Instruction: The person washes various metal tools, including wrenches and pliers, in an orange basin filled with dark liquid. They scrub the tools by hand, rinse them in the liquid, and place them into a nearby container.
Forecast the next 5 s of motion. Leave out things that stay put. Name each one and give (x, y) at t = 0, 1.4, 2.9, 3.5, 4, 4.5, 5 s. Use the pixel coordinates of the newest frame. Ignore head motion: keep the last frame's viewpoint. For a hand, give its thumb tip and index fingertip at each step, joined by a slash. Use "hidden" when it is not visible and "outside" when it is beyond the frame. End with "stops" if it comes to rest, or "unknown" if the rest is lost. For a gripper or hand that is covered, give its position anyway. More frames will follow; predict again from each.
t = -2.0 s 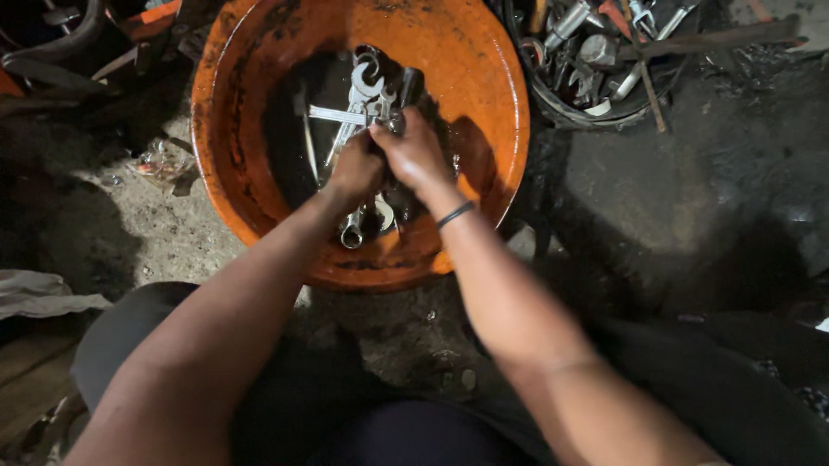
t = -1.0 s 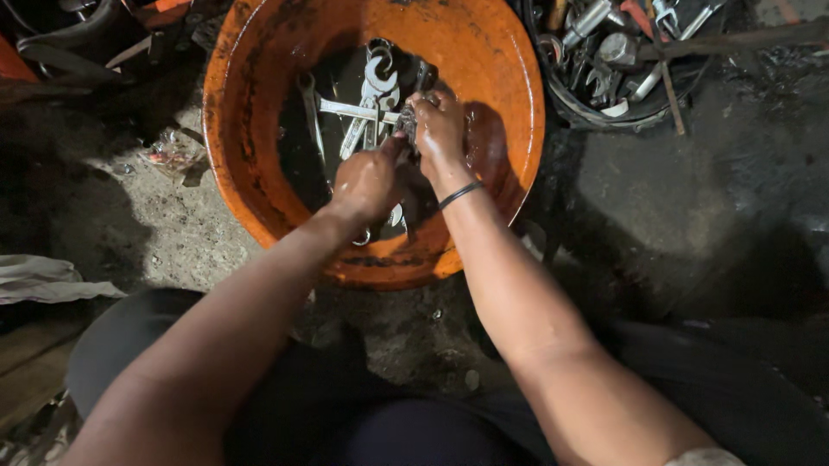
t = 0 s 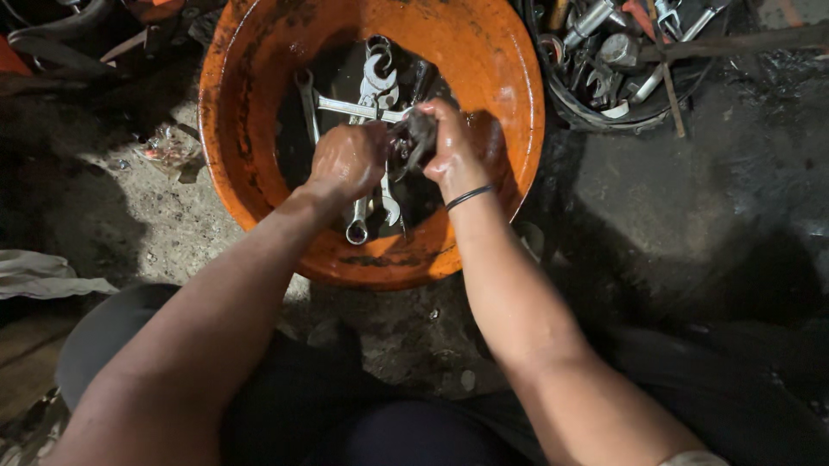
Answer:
small open-ended steel wrench: (392, 131) hidden (366, 145) (358, 131) (351, 118) (365, 130) hidden
dark grey scouring pad: (417, 133) (388, 118) (390, 145) (398, 136) (420, 163) (383, 126) (394, 100)
left hand: (386, 138)/(378, 150) (381, 123)/(394, 129) (361, 123)/(370, 136) (346, 124)/(352, 134) (357, 107)/(376, 110) (359, 92)/(379, 117) (379, 104)/(380, 147)
right hand: (427, 104)/(422, 109) (397, 138)/(400, 104) (380, 158)/(379, 139) (393, 142)/(394, 140) (420, 177)/(423, 158) (383, 150)/(383, 122) (395, 105)/(393, 100)

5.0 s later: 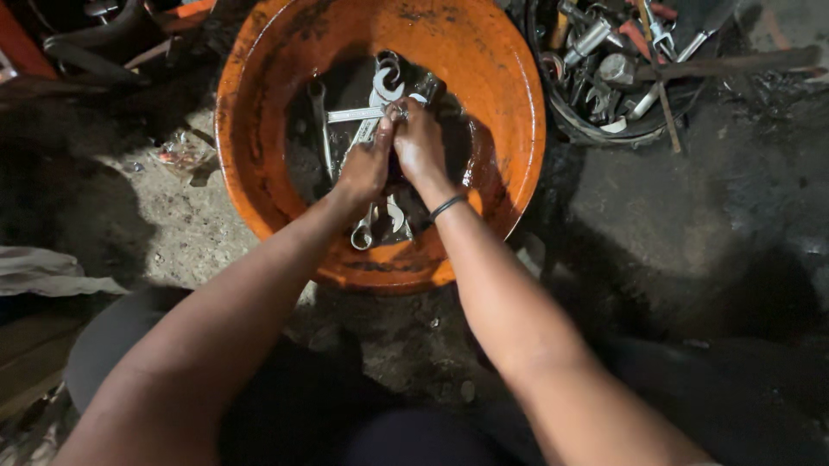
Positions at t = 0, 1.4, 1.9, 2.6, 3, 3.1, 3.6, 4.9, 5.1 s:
small open-ended steel wrench: hidden (391, 141) outside outside hidden hidden hidden hidden hidden
medium double open-ended steel wrench: (365, 114) (365, 114) (365, 119) (355, 97) (362, 73) (367, 93) (364, 138) hidden hidden
dark grey scouring pad: (399, 116) hidden (423, 164) (423, 164) (423, 164) (407, 206) hidden (333, 139) (333, 143)
left hand: (385, 120)/(384, 161) (381, 153)/(380, 151) (351, 130)/(347, 118) (354, 127)/(348, 121) (371, 96)/(372, 91) (375, 112)/(378, 105) (341, 121)/(380, 135) (319, 130)/(364, 146) (322, 137)/(357, 155)
right hand: (400, 121)/(398, 116) (394, 149)/(398, 134) outside/(448, 0) outside (430, 163)/(441, 161) (419, 191)/(427, 188) (407, 190)/(413, 167) (355, 153)/(358, 129) (354, 144)/(355, 124)

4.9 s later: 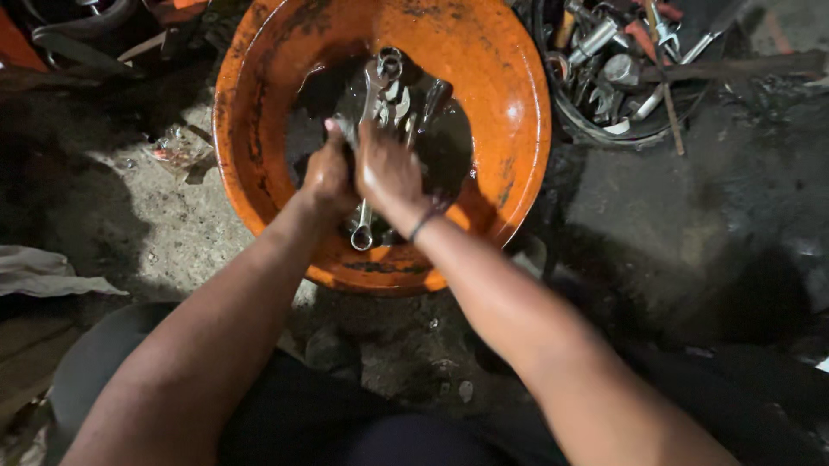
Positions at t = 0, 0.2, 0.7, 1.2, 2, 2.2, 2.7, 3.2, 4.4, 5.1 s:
medium double open-ended steel wrench: hidden hidden (385, 107) (385, 132) (387, 152) (384, 151) (402, 151) (392, 156) (383, 159) (403, 152)
dark grey scouring pad: (346, 129) (347, 134) hidden hidden hidden hidden hidden hidden hidden (363, 150)
left hand: (331, 120)/(375, 138) (335, 127)/(369, 147) (368, 129)/(395, 139) (374, 157)/(392, 160) (375, 158)/(384, 163) (369, 160)/(375, 166) (364, 170)/(370, 172) (353, 166)/(366, 156) (355, 143)/(363, 147) (345, 137)/(357, 139)
right hand: (367, 144)/(371, 121) (367, 136)/(368, 115) (437, 167)/(451, 133) (424, 188)/(420, 160) (409, 110)/(408, 104) (395, 127)/(396, 126) (381, 150)/(383, 144) (459, 149)/(473, 111) (403, 167)/(411, 146) (385, 160)/(380, 145)

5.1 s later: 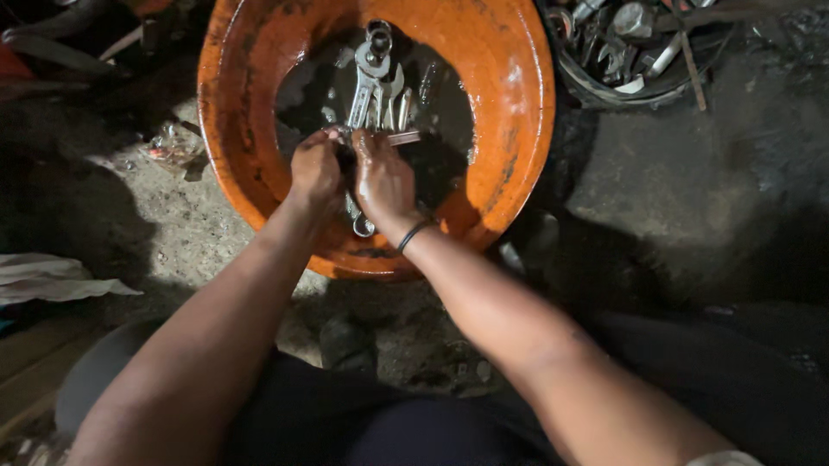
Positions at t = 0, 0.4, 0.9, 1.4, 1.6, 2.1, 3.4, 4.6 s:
medium double open-ended steel wrench: (391, 138) (397, 137) (353, 140) (362, 147) (363, 122) (374, 114) outside hidden
large double open-ended steel wrench: (360, 104) (360, 104) (360, 104) (360, 104) (360, 104) (360, 104) (360, 104) (379, 96)
dark grey scouring pad: (347, 140) (353, 131) (401, 114) (443, 100) (458, 94) (346, 102) (436, 124) hidden
left hand: (329, 127)/(342, 129) (340, 122)/(353, 122) (324, 118)/(344, 119) (343, 139)/(345, 133) (332, 129)/(338, 119) (338, 117)/(339, 100) (359, 152)/(335, 121) (373, 132)/(377, 113)
right hand: (370, 148)/(364, 133) (378, 133)/(371, 124) (385, 131)/(376, 132) (438, 157)/(431, 125) (442, 146)/(446, 106) (341, 111)/(358, 85) outside (427, 173)/(434, 144)

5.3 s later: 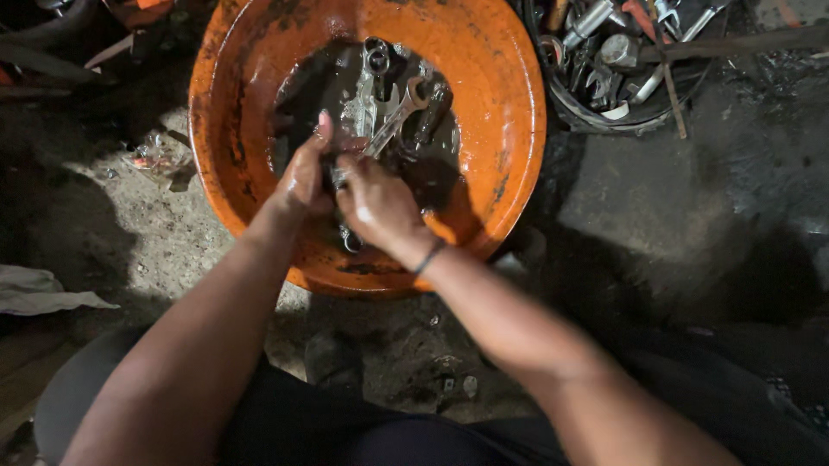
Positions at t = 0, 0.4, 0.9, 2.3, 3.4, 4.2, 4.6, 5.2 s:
large double open-ended steel wrench: (386, 132) (378, 128) (379, 158) (385, 161) (377, 166) (361, 163) (354, 138) (373, 143)
dark grey scouring pad: (339, 176) (344, 147) (330, 159) (320, 154) (331, 150) (424, 133) (449, 135) (331, 161)
left hand: (322, 118)/(363, 144) (322, 121)/(345, 149) (323, 143)/(337, 159) (314, 135)/(324, 137) (322, 131)/(331, 136) (344, 178)/(352, 164) (327, 163)/(337, 154) (323, 129)/(357, 148)
right hand: (357, 187)/(351, 155) (364, 155)/(359, 126) (354, 170)/(352, 146) (350, 173)/(340, 145) (348, 168)/(350, 142) (431, 141)/(443, 121) (431, 170)/(446, 139) (339, 177)/(335, 154)

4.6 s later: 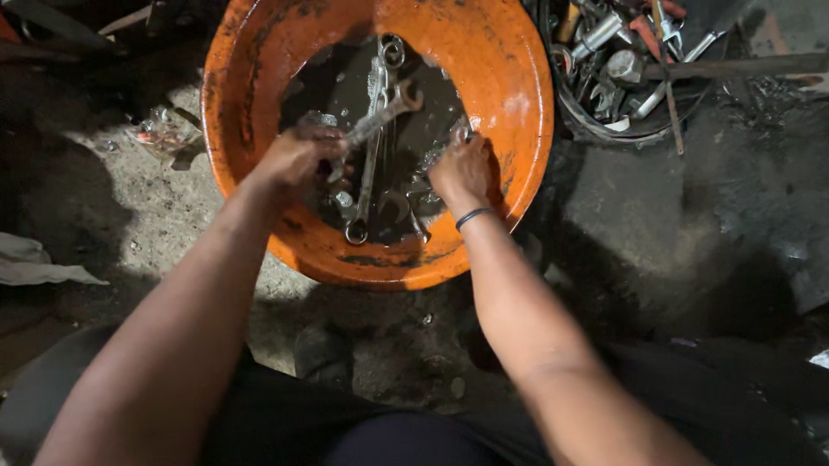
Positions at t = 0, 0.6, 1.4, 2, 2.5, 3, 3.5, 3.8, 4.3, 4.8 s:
large double open-ended steel wrench: (370, 126) (389, 131) (387, 137) (381, 139) (387, 140) (385, 137) (396, 132) (399, 139) (393, 134) (377, 135)
dark grey scouring pad: (457, 135) (341, 148) (427, 113) (431, 125) (429, 119) (421, 113) (445, 121) (437, 109) (419, 107) hidden
left hand: (335, 151)/(345, 144) (335, 116)/(367, 138) (354, 168)/(360, 152) (347, 167)/(356, 152) (356, 160)/(362, 158) (358, 162)/(366, 150) (352, 172)/(360, 166) (380, 198)/(377, 185) (381, 171)/(377, 182) (375, 146)/(373, 159)
right hand: (437, 168)/(454, 138) (347, 165)/(346, 142) (431, 114)/(440, 99) (425, 118)/(442, 97) (440, 92)/(447, 92) (421, 110)/(432, 104) (437, 104)/(430, 91) (454, 75)/(439, 87) (433, 97)/(441, 111) (437, 134)/(441, 121)

